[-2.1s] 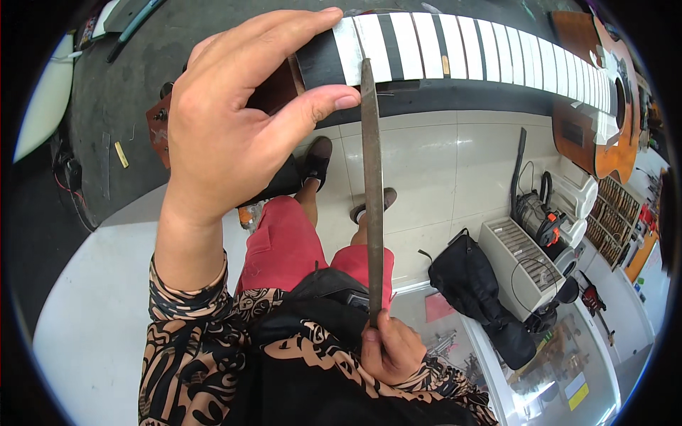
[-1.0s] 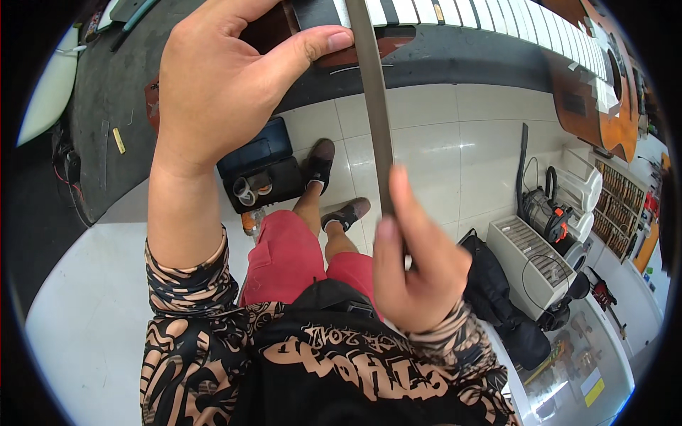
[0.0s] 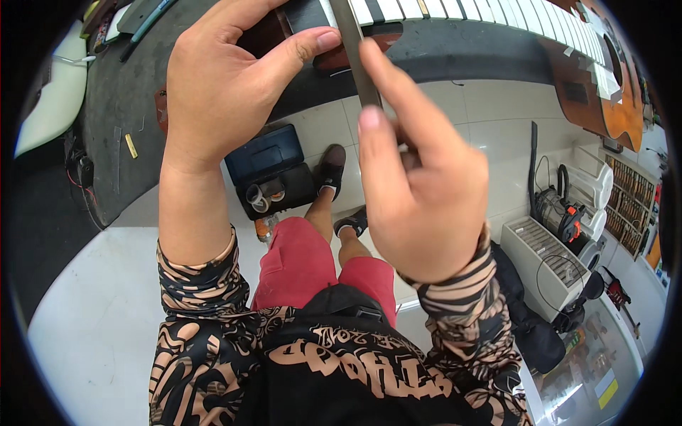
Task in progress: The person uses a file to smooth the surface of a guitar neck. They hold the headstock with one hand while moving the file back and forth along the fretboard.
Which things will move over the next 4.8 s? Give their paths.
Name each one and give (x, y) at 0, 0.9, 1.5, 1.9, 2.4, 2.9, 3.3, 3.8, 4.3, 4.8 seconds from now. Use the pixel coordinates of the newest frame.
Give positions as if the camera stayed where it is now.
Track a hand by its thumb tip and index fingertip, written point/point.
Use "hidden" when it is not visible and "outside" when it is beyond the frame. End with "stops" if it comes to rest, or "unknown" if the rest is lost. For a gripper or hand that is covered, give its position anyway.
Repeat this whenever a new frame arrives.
long metal file: (345, 19) (365, 131) (423, 102) (393, 145) (392, 153) (385, 148) (368, 134) (334, 39) (352, 72) (379, 140)
left hand: (327, 43)/outside (311, 53)/outside (318, 52)/outside (313, 37)/outside (338, 39)/outside (322, 37)/outside (323, 49)/outside (305, 52)/outside (316, 58)/outside (317, 64)/outside
right hand: (372, 145)/(369, 74) (390, 281)/(394, 242) (424, 263)/(438, 206) (399, 297)/(406, 255) (403, 297)/(411, 256) (392, 302)/(402, 267) (388, 295)/(398, 254) (371, 192)/(370, 118) (384, 236)/(387, 172) (398, 295)/(406, 254)

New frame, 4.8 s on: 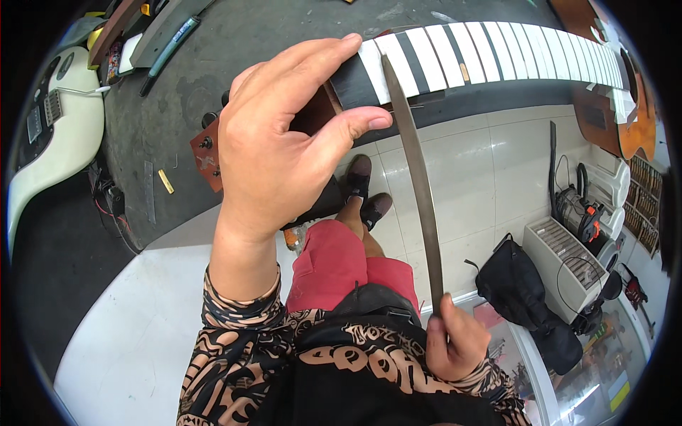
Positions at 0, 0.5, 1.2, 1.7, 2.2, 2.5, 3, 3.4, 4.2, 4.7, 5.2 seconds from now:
long metal file: (419, 176) (389, 121) (409, 161) (384, 104) (369, 46) (476, 113) (430, 173) (419, 176) (376, 75) (379, 75) (439, 151)
left hand: (366, 115)/(349, 47) (362, 122)/(344, 51) (369, 127)/(351, 51) (367, 128)/(349, 54) (365, 121)/(349, 51) (365, 111)/(350, 44) (373, 95)/(342, 34) (367, 95)/(338, 35) (361, 108)/(340, 41) (364, 106)/(345, 42) (373, 101)/(343, 38)
right hand: (432, 314)/(441, 284) (422, 275)/(431, 232) (425, 304)/(436, 271) (416, 253)/(424, 200) (409, 171)/(411, 102) (470, 257)/(484, 198) (432, 321)/(441, 289) (427, 321)/(436, 292) (421, 204)/(412, 136) (414, 199)/(407, 133) (442, 295)/(453, 259)

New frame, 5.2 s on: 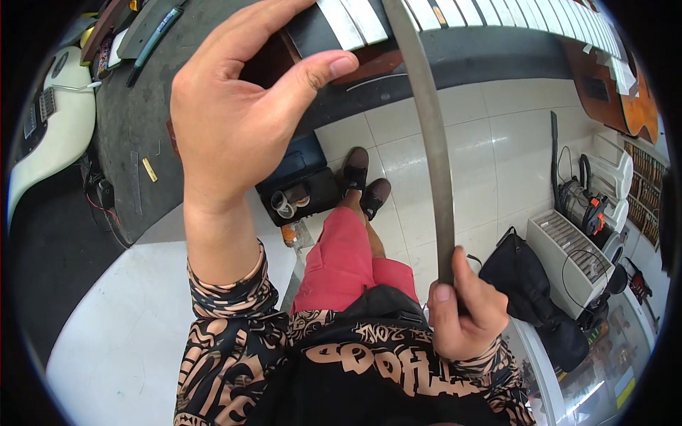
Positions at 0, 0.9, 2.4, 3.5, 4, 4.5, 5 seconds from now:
long metal file: (432, 122) (388, 107) (432, 129) (346, 18) (355, 41) (388, 133) (385, 122)
right hand: (441, 287)/(452, 243) (428, 280)/(430, 232) (433, 291)/(443, 251) (401, 139)/(381, 63) (400, 184)/(391, 114) (418, 293)/(428, 251) (420, 285)/(429, 243)

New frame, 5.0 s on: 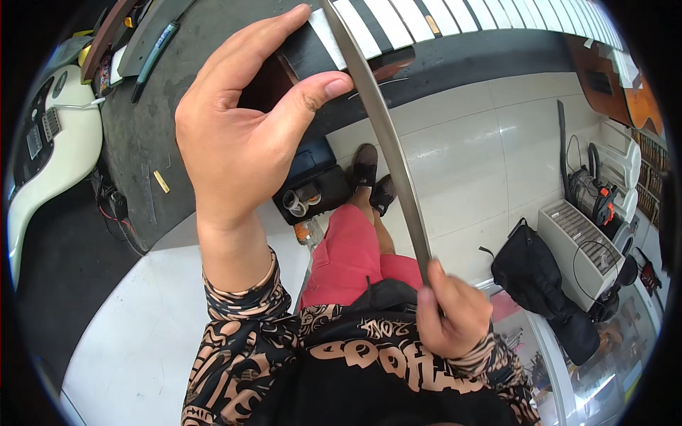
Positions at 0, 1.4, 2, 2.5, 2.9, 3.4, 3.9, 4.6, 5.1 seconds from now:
long metal file: (383, 128) (455, 150) (422, 127) (408, 106) (357, 44) (374, 68) (405, 105) (471, 115) (471, 128)
left hand: (328, 77)/(300, 18) (342, 62)/(301, 11) (345, 67)/(297, 12) (349, 68)/(302, 10) (348, 64)/(302, 7) (336, 65)/(291, 16) (363, 71)/(312, 6) (347, 63)/(301, 10) (343, 59)/(297, 9)
right hand: (423, 283)/(428, 244) (473, 305)/(476, 285) (456, 287)/(460, 259) (445, 260)/(444, 230) (416, 155)/(396, 95) (427, 191)/(416, 134) (441, 255)/(439, 219) (479, 275)/(492, 245) (475, 290)/(487, 264)

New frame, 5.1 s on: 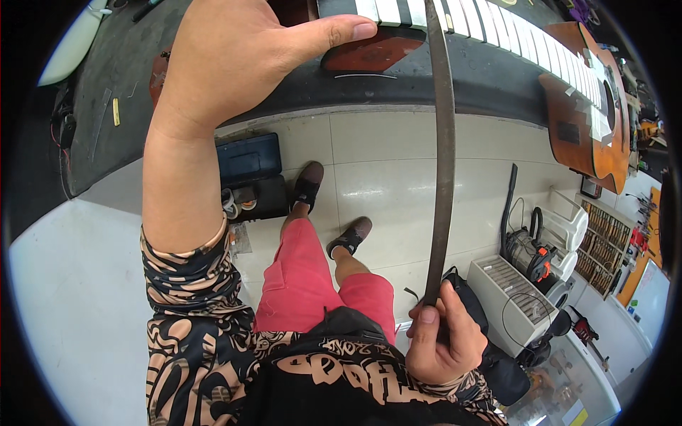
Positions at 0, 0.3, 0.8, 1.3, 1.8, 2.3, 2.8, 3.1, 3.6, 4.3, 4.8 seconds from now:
long metal file: (445, 144) (442, 143) (411, 158) (383, 20) (404, 65) (401, 108) (410, 131) outside (482, 236) (516, 307) (511, 280)
left hand: (364, 25)/outside (365, 28)/outside (364, 38)/outside (355, 44)/outside (355, 54)/outside (357, 52)/outside (359, 54)/outside (358, 54)/outside (477, 383)/(484, 311) unknown
right hand: (421, 311)/(439, 282) (425, 312)/(438, 283) (401, 324)/(413, 300) (406, 152)/(407, 81) (403, 223)/(413, 155) (399, 273)/(409, 225) (399, 291)/(412, 250) (434, 18)/outside (452, 330)/(471, 312) (480, 359)/(499, 348) (480, 349)/(500, 334)

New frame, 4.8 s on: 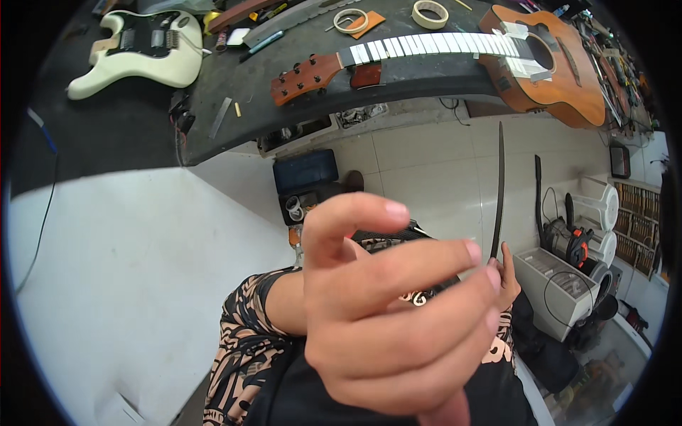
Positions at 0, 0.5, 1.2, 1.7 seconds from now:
long metal file: (500, 194) (459, 160) (424, 103) (422, 80)
left hand: (440, 405)/(489, 320) (322, 93)/(301, 57) (291, 112)/(282, 74) (291, 118)/(283, 77)
right hand: (494, 261)/(506, 243) (456, 233)/(466, 212) (424, 191)/(427, 169) (420, 162)/(420, 138)

